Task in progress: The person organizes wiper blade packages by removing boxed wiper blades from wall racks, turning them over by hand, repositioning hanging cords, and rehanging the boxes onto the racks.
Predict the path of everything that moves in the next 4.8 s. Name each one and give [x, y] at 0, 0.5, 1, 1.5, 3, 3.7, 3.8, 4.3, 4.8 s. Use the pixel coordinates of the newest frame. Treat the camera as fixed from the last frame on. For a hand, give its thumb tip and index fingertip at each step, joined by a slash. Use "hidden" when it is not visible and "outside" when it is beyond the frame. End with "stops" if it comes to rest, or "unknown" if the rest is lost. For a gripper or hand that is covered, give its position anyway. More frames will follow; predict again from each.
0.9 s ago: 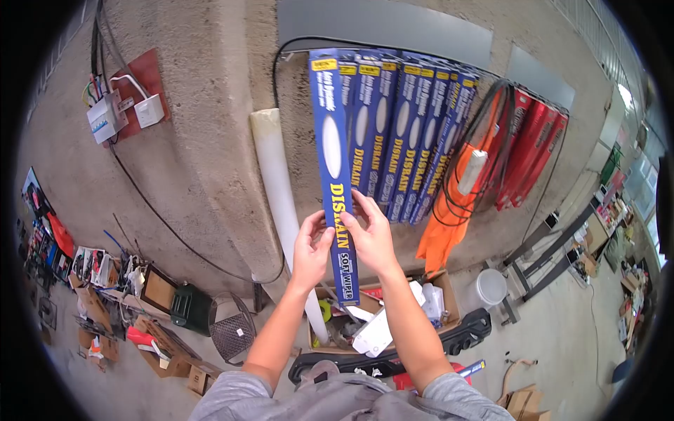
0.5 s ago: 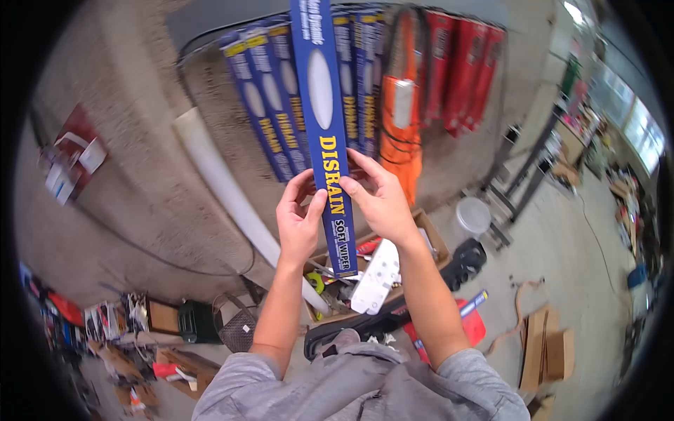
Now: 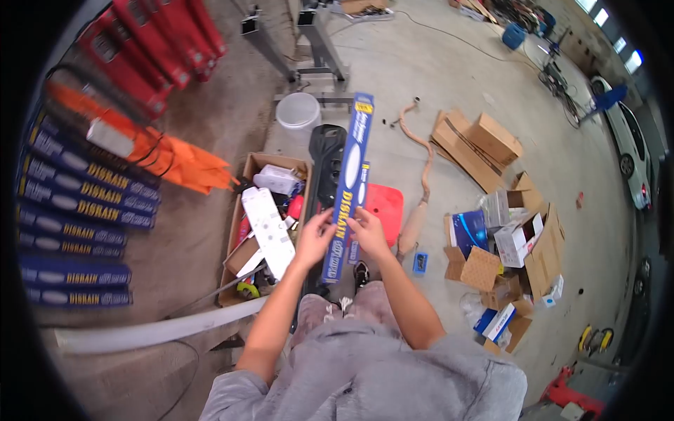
blue DISRAIN wiper blade box: [349, 192] [381, 205] [374, 205] stops
blue DISRAIN 17-inch wiper blade box: [52, 313] [52, 313] [52, 313] [52, 313] [67, 281] [374, 192] [386, 196] [374, 207] [363, 200]
left hand: [335, 228]/[332, 210] [375, 232]/[367, 219] [361, 228]/[352, 215] [293, 236]/[277, 231] [112, 321]/[102, 313] [365, 220]/[360, 205] [375, 223]/[372, 207] [374, 232]/[368, 218] [368, 222]/[363, 211]
right hand: [349, 220]/[349, 210] [382, 220]/[382, 216] [376, 220]/[377, 218] [312, 207]/[311, 204] [105, 306]/[98, 288] [375, 213]/[377, 206] [386, 213]/[387, 209] [376, 219]/[377, 216] [371, 211]/[373, 211]

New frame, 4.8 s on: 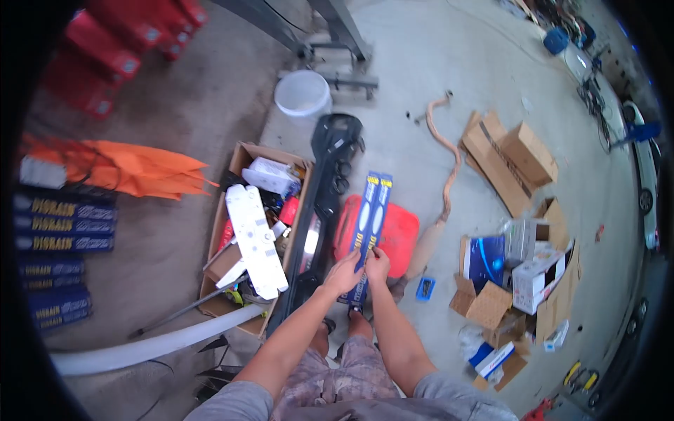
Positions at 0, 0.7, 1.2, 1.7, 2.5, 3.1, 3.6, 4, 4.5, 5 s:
blue DISRAIN 17-inch wiper blade box: hidden hidden hidden hidden [64, 316] [385, 249] [378, 235] [370, 237] [330, 307] hidden
left hand: [362, 269]/[358, 251] [84, 356]/[81, 345] [54, 328]/[50, 325] unknown
right hand: [370, 249]/[373, 246] [68, 309]/[68, 302] [59, 343]/[57, 337] unknown

